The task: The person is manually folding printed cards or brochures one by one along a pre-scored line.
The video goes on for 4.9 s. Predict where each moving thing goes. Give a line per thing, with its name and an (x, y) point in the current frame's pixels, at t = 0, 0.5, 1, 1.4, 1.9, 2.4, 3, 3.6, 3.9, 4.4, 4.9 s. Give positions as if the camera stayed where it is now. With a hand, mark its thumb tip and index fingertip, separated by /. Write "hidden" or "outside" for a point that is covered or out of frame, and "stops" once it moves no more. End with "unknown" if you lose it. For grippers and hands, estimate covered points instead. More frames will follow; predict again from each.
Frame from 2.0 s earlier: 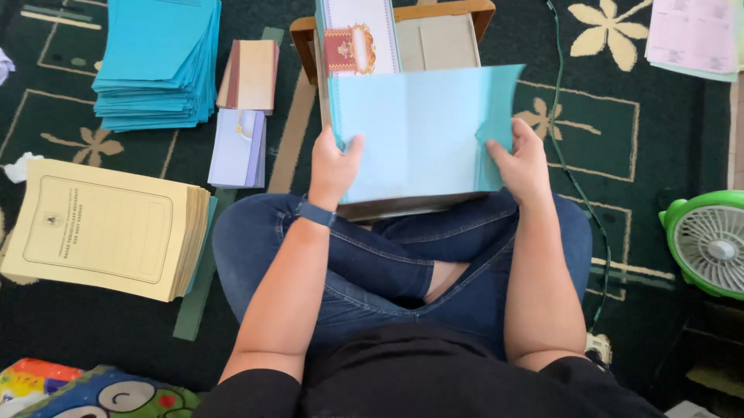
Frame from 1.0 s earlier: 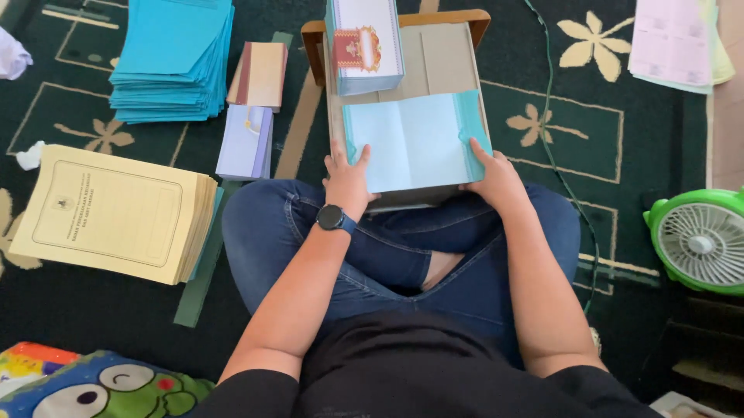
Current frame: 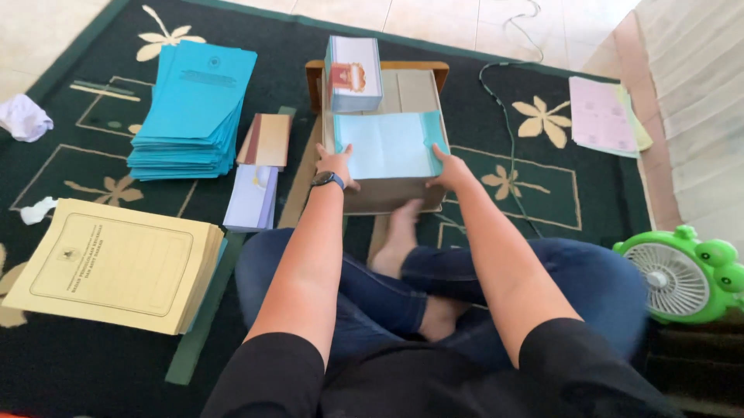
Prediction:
stack of unfolded light blue cards: (389, 145) (390, 148) (415, 200) (423, 211) stops
cardboard box: (387, 125) (386, 132) (407, 176) (419, 186) (423, 185) (419, 189) (419, 189) (419, 188) (419, 188) (414, 183) (414, 183)
small wooden table: (381, 66) (382, 69) (404, 112) (424, 129) hidden hidden hidden hidden hidden hidden hidden
left hand: (358, 190)/(350, 145) (364, 193)/(350, 149) (390, 249)/(370, 203) (392, 259)/(375, 208) (391, 258)/(355, 209) (404, 252)/(363, 211) (466, 404)/(457, 397) (383, 222)/(372, 210) (397, 231)/(369, 212) (391, 253)/(377, 221) (394, 253)/(383, 230)
right hand: (424, 187)/(433, 144) (427, 190)/(436, 147) (454, 242)/(462, 197) (461, 258)/(471, 212) (455, 259)/(476, 210) (455, 259)/(474, 211) (453, 258)/(472, 210) (456, 259)/(473, 211) (455, 259)/(474, 210) (452, 253)/(478, 209) (461, 249)/(482, 214)

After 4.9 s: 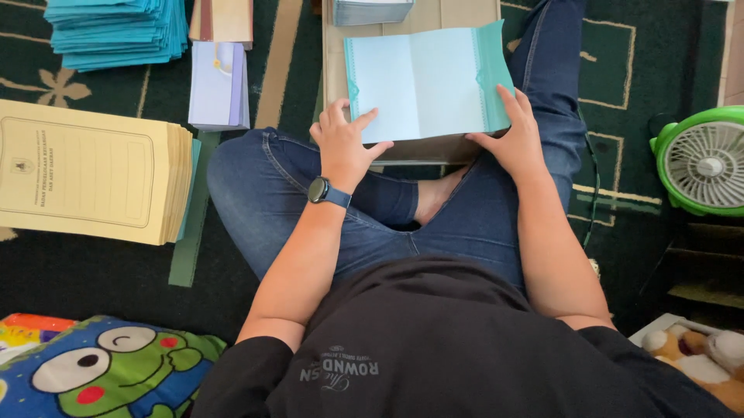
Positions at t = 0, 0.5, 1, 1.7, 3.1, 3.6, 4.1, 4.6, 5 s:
stack of unfolded light blue cards: (427, 84) (429, 86) (425, 86) (425, 86) (357, 67) (505, 64) (507, 66) (507, 64) (503, 59)
light blue card with red ornament: outside outside outside outside (437, 77) (430, 82) (428, 84) (428, 85) (422, 88)
left hand: (387, 143)/(374, 115) (399, 138)/(375, 119) (381, 124)/(375, 116) (378, 124)/(375, 116) (380, 123)/(374, 109) (400, 146)/(369, 103) (398, 150)/(372, 105) stops
right hand: (470, 135)/(500, 86) (474, 120)/(489, 96) (451, 80)/(475, 77) outside (505, 95)/(499, 105) (503, 101)/(494, 106) (502, 109)/(497, 120) (501, 109)/(496, 113) (478, 113)/(512, 89)

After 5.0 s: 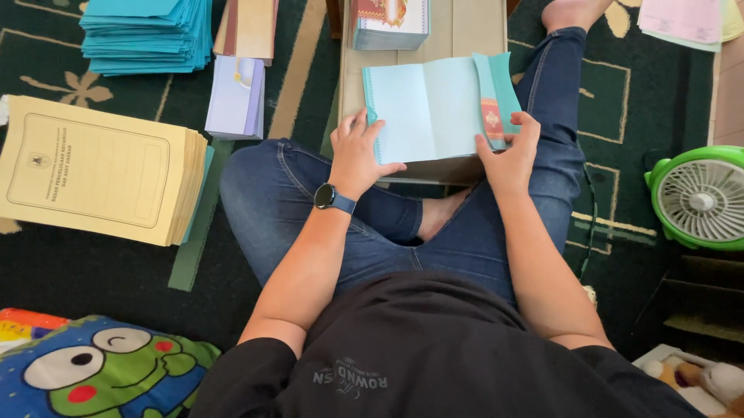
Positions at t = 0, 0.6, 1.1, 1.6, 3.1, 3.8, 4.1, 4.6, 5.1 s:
left hand: (406, 170)/(382, 123) (406, 169)/(382, 125) (405, 148)/(382, 124) (391, 145)/(383, 125) (416, 149)/(409, 118) (414, 149)/(408, 118) (416, 148)/(411, 117) (429, 106)/(426, 80) (391, 140)/(393, 120)
right hand: (482, 136)/(514, 116) (513, 142)/(529, 111) (454, 115)/(470, 90) (448, 112)/(477, 85) (453, 93)/(481, 68) (464, 102)/(481, 77) (472, 113)/(492, 88) stops

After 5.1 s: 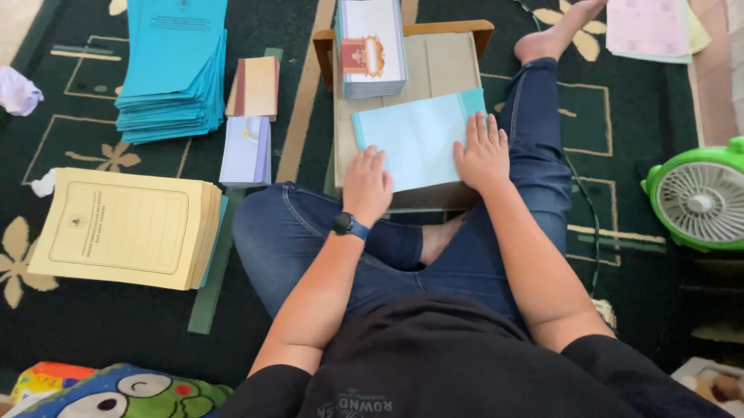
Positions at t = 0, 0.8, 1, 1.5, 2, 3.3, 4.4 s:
light blue card with red ornament: (422, 140) (424, 140) (423, 141) (420, 168) hidden hidden hidden
light blue card with red ornament: (371, 41) (365, 43) (366, 43) (424, 80) (432, 131) (420, 139) (425, 140)
left hand: (386, 171)/(385, 153) (367, 170)/(373, 161) (369, 168)/(374, 160) (377, 159)/(377, 158) (382, 157)/(369, 143) (395, 174)/(373, 152) (396, 177)/(374, 153)
right hand: (455, 143)/(473, 120) (340, 76)/(365, 44) (350, 68)/(363, 55) (482, 114)/(480, 120) (496, 147)/(487, 154) (473, 155)/(493, 149) (417, 153)/(415, 132)

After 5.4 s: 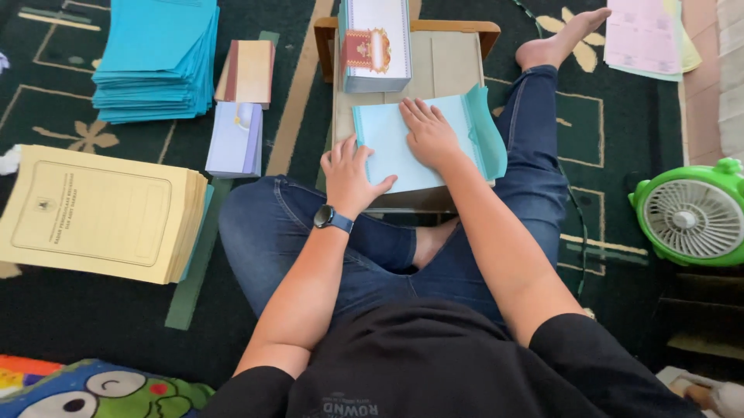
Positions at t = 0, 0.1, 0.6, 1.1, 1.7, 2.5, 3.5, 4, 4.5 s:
left hand: (392, 179)/(370, 156) (393, 177)/(370, 156) (394, 178)/(371, 156) (395, 175)/(372, 153) (429, 160)/(415, 130) (417, 160)/(411, 129) (385, 161)/(382, 138) stops
right hand: (412, 132)/(400, 106) (411, 135)/(401, 109) (424, 143)/(452, 116) (435, 146)/(459, 123) (431, 122)/(456, 98) (443, 128)/(460, 102) (408, 161)/(410, 133) (398, 154)/(403, 126) (399, 132)/(416, 105)

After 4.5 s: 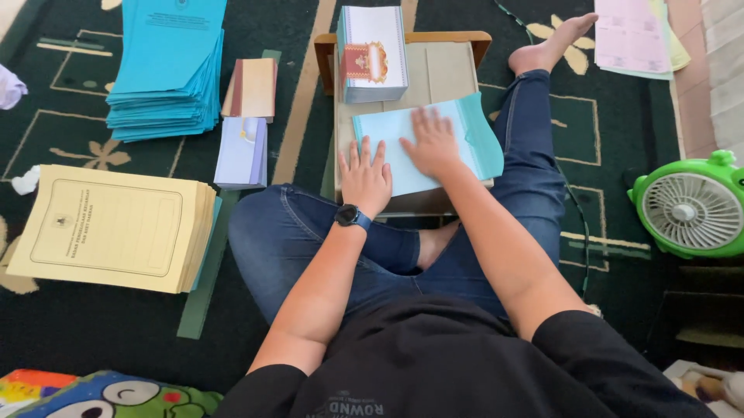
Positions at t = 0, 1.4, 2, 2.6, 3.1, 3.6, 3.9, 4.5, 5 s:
light blue card with red ornament: (373, 48) (373, 48) (375, 50) (405, 48) (425, 127) (428, 140) stops
left hand: (387, 164)/(383, 144) (385, 165)/(378, 144) (384, 165)/(375, 153) (388, 160)/(383, 142) (373, 151)/(349, 121) (376, 161)/(369, 149) (374, 163)/(371, 144) (387, 166)/(365, 141) (387, 167)/(364, 141)
right hand: (399, 138)/(414, 112) (424, 127)/(444, 113) (371, 86)/(388, 79) (449, 63)/(443, 78) (483, 164)/(485, 157) (478, 159)/(490, 142) (495, 158)/(496, 155) (495, 159)/(493, 160) (490, 161)/(497, 153)

